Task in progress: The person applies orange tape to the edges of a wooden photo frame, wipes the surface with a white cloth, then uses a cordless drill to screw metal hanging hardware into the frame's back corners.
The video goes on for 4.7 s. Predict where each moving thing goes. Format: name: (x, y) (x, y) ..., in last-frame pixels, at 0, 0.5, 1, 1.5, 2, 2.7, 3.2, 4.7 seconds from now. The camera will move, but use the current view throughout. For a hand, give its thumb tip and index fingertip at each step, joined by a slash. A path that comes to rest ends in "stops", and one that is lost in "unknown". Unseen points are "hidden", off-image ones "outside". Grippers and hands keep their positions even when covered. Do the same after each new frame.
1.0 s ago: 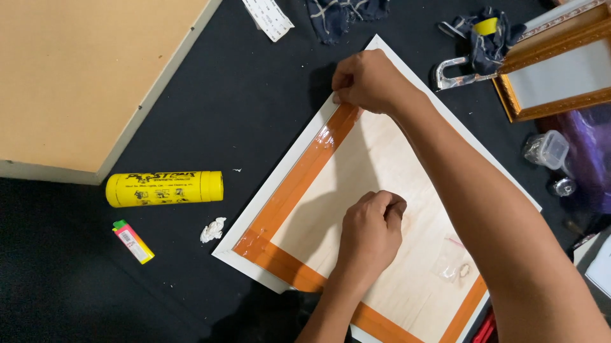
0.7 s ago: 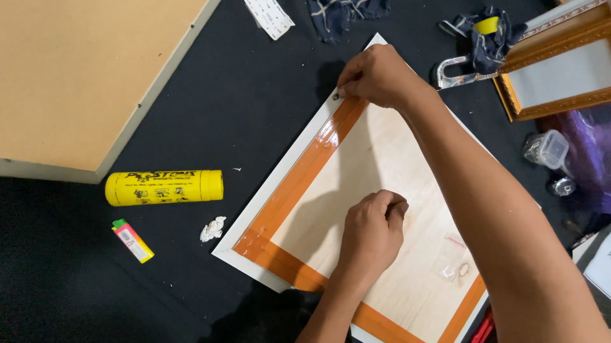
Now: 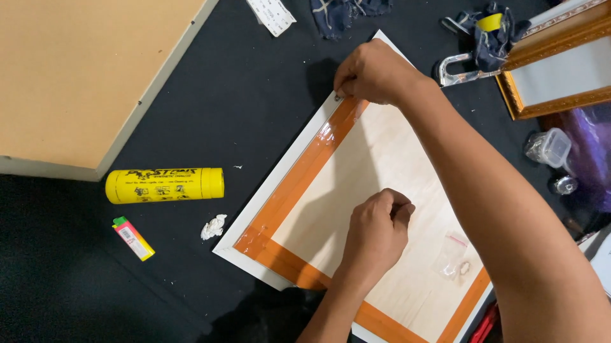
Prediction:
black cordless drill: hidden hidden (522, 327) (515, 323) (512, 316) (512, 317) (531, 328) outside
left hand: (405, 209)/(405, 212) (397, 201)/(401, 207) (414, 220)/(413, 212) (423, 235)/(416, 233) (425, 254)/(420, 247) (426, 253)/(419, 248) (422, 249)/(417, 241) (446, 292)/(444, 293)
right hand: (345, 87)/(338, 91) (379, 72)/(379, 67) outside/(507, 342) (496, 333)/(517, 334) (495, 330)/(512, 324) (497, 331)/(514, 327) (514, 337)/(520, 333) outside

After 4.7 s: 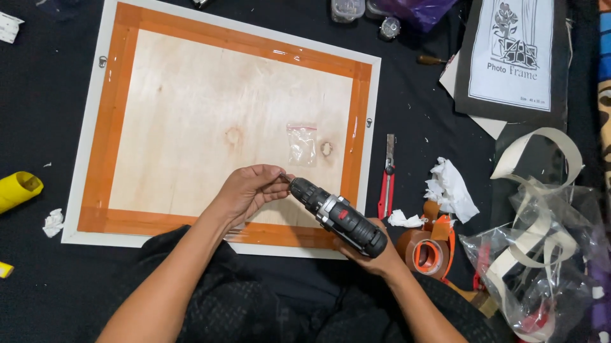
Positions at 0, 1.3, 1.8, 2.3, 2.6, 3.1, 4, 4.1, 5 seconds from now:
black cordless drill: (342, 219) (309, 160) (172, 78) (149, 43) (158, 38) (160, 34) (129, 27) (124, 25) (77, 8)
small screw: (286, 177) (243, 116) (174, 86) (110, 58) (109, 59) (106, 60) (100, 60) (99, 59) hidden
left hand: (278, 171)/(285, 174) (236, 112)/(244, 116) (125, 70)/(139, 70) (121, 72)/(117, 55) (123, 76)/(117, 58) (124, 77)/(113, 57) (112, 75)/(106, 56) (113, 74)/(105, 56) (38, 39)/(86, 12)
right hand: (331, 243)/(336, 243) (305, 188)/(307, 169) (166, 110)/(192, 111) (143, 72)/(161, 69) (152, 65)/(169, 59) (164, 58)/(167, 48) (129, 50)/(139, 44) (124, 50)/(133, 44) (75, 38)/(90, 34)

